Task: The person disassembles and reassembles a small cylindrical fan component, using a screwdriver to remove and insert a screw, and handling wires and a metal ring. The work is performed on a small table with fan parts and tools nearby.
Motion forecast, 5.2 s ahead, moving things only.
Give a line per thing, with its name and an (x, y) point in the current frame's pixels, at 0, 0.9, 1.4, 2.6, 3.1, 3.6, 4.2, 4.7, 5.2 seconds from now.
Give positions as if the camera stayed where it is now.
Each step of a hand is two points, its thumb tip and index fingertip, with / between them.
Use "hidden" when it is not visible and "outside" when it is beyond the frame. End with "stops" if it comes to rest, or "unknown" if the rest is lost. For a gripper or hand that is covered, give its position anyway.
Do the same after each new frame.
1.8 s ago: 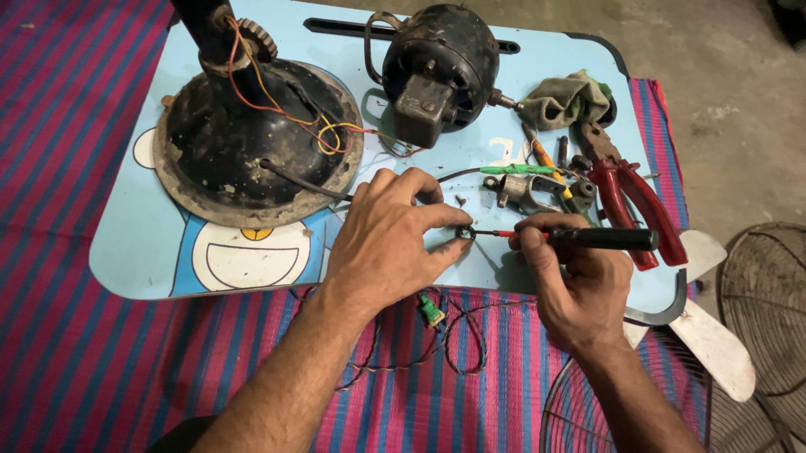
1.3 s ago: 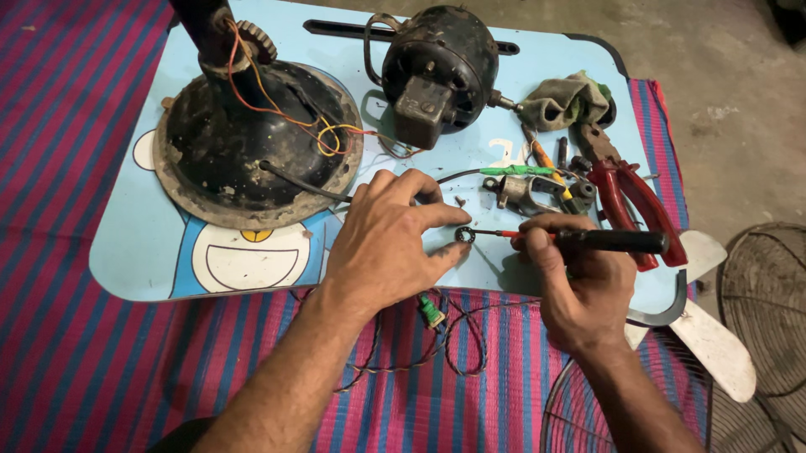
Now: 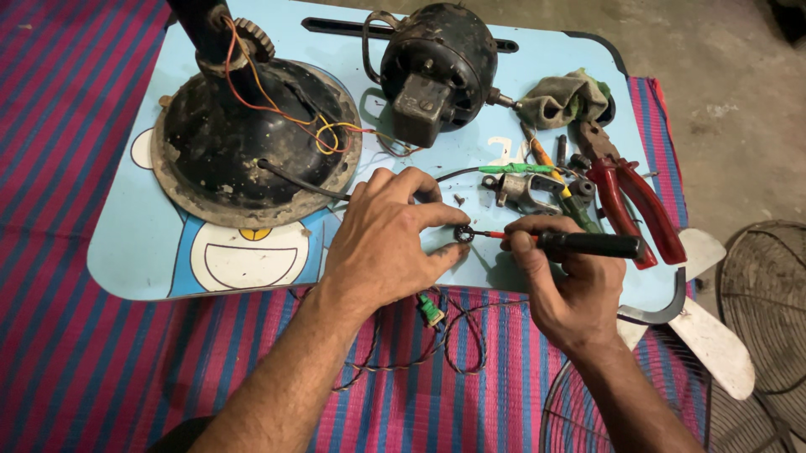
screwdriver with black handle and red shaft: (567, 242) (569, 240) (571, 240) (577, 239) (573, 239) (573, 241) (605, 249) (571, 250) (489, 257)
left hand: (461, 255)/(462, 221) (464, 252)/(463, 220) (461, 251)/(463, 222) (461, 252)/(466, 221) (463, 256)/(468, 223) (463, 256)/(468, 223) (462, 255)/(468, 208) (436, 204)/(435, 189) (411, 190)/(410, 188)
right hand: (518, 236)/(516, 229) (526, 232)/(524, 227) (526, 230)/(526, 226) (531, 229)/(530, 223) (529, 232)/(530, 224) (530, 230)/(530, 225) (564, 239)/(558, 233) (532, 232)/(532, 210) (468, 255)/(468, 229)

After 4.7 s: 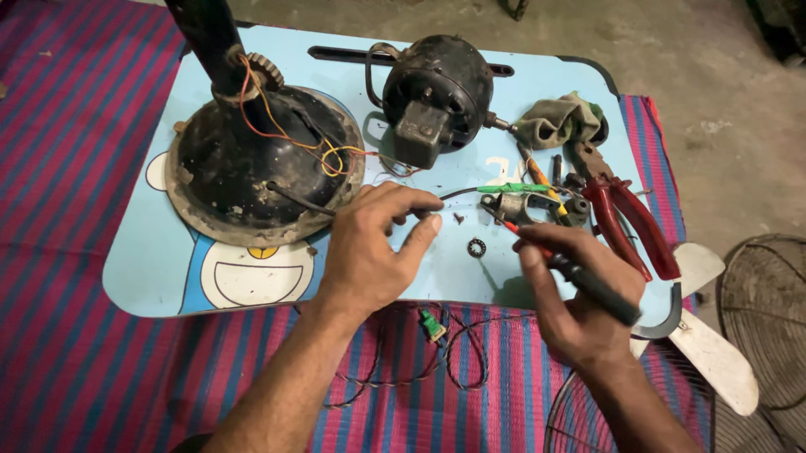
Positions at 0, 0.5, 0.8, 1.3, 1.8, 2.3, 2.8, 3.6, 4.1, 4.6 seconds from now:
screwdriver with black handle and red shaft: (563, 264) (486, 272) (462, 258) (437, 250) (429, 197) (429, 200) (414, 225) stops
left hand: (437, 221)/(435, 206) (413, 207)/(412, 205) (440, 230)/(429, 213) (438, 230)/(430, 215) (436, 230)/(429, 212) (431, 225)/(427, 206) (424, 218)/(421, 205) (448, 250)/(433, 203) stops
right hand: (528, 246)/(528, 226) (467, 269)/(466, 244) (449, 260)/(449, 235) (422, 283)/(440, 222) (403, 290)/(427, 220) (399, 290)/(434, 216) (537, 237)/(556, 193) (529, 238)/(536, 186) (541, 243)/(550, 187) (545, 249)/(558, 181)

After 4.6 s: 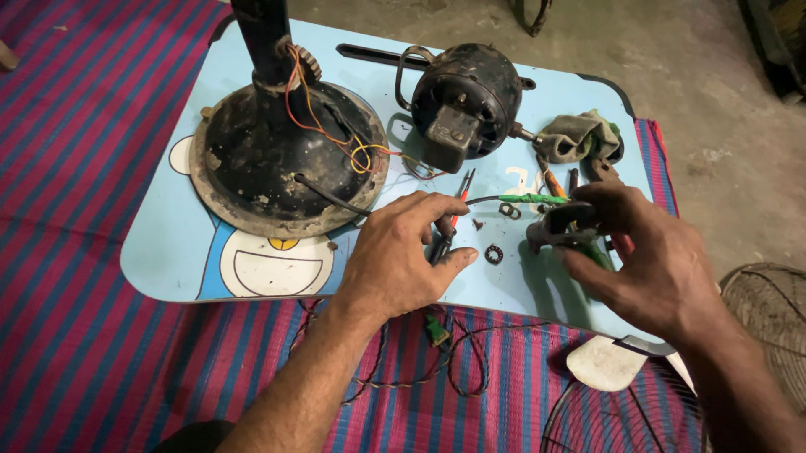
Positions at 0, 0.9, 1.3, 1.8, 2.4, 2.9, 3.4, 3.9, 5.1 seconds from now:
grey metal forked bracket with cylindrical end: (559, 229) (520, 242) (514, 244) (509, 243) stops
right hand: (569, 261)/(586, 196) (539, 271)/(544, 198) (538, 272)/(541, 199) (530, 272)/(531, 201) (526, 272)/(523, 204) (524, 274)/(521, 205) (522, 273)/(519, 207) (522, 273)/(518, 207) (505, 274)/(515, 202)

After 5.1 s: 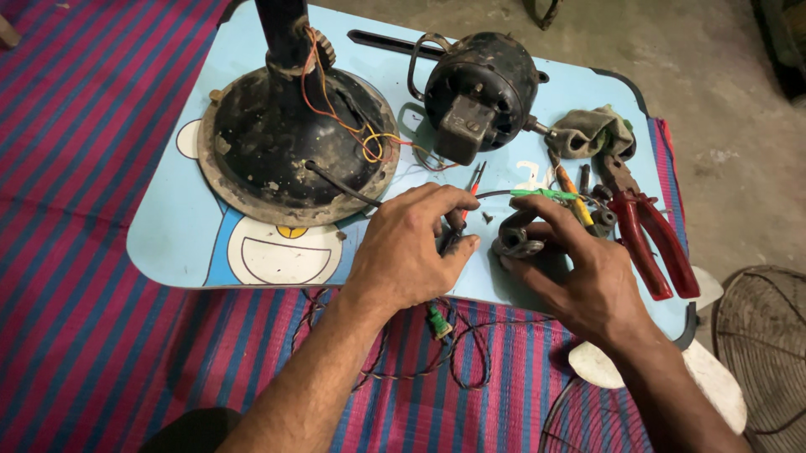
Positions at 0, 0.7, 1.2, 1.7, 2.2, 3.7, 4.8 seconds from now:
grey metal forked bracket with cylindrical end: (519, 239) (519, 240) (520, 240) (523, 241) (524, 241) (532, 243) (559, 239)
left hand: (475, 240)/(473, 204) (471, 233)/(472, 201) (491, 251)/(486, 224) (504, 269)/(500, 241) (495, 261)/(499, 240) (491, 252)/(495, 240) (511, 240)/(518, 224)
right hand: (514, 269)/(527, 197) (511, 270)/(524, 197) (512, 267)/(527, 199) (515, 267)/(529, 197) (517, 266)/(537, 199) (519, 266)/(553, 210) (540, 257)/(586, 218)

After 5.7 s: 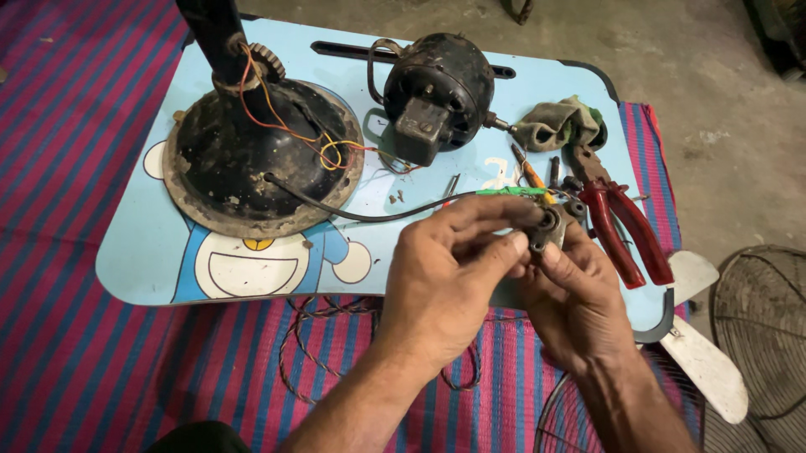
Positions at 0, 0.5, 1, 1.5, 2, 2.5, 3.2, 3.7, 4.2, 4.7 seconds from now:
small dark ball-bearing ring: (544, 219) (547, 222) (541, 227) (538, 231) (534, 230) (534, 231) (534, 231) (529, 233) (522, 228) (500, 208)
grey metal forked bracket with cylindrical end: (545, 230) (542, 232) (534, 236) (532, 241) (530, 241) (530, 242) (531, 243) (522, 243) (514, 240) (488, 221)
left hand: (523, 242)/(534, 208) (541, 270)/(543, 202) (538, 264)/(535, 202) (537, 271)/(528, 224) (531, 267)/(527, 230) (530, 270)/(528, 229) (535, 270)/(524, 219) (543, 271)/(530, 208) (530, 253)/(528, 202) (503, 232)/(498, 185)
right hand: (548, 245)/(536, 209) (552, 247)/(525, 207) (535, 256)/(524, 210) (533, 258)/(524, 209) (526, 256)/(523, 212) (524, 259)/(522, 213) (525, 263)/(518, 213) (532, 263)/(521, 210) (505, 269)/(507, 212) (550, 227)/(549, 200)

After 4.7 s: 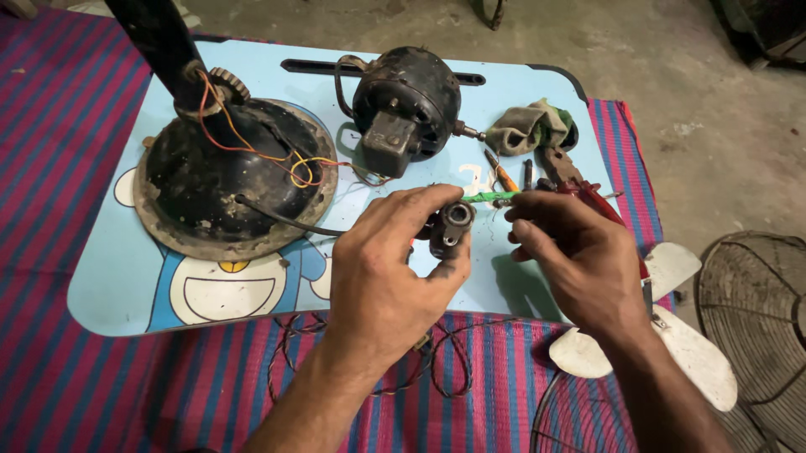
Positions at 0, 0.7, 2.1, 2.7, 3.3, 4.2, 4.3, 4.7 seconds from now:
small dark ball-bearing ring: (458, 214) (444, 213) (455, 238) stops
grey metal forked bracket with cylindrical end: (448, 228) (436, 226) (444, 247) stops
left hand: (464, 238)/(454, 191) (451, 235)/(438, 187) (455, 259)/(445, 219) (451, 260)/(434, 218) stops
right hand: (518, 228)/(516, 200) (503, 232)/(471, 197) (486, 230)/(477, 210) (483, 222)/(484, 210) (479, 225)/(486, 211) (486, 222)/(483, 204) (491, 217)/(481, 205) (499, 215)/(480, 205)

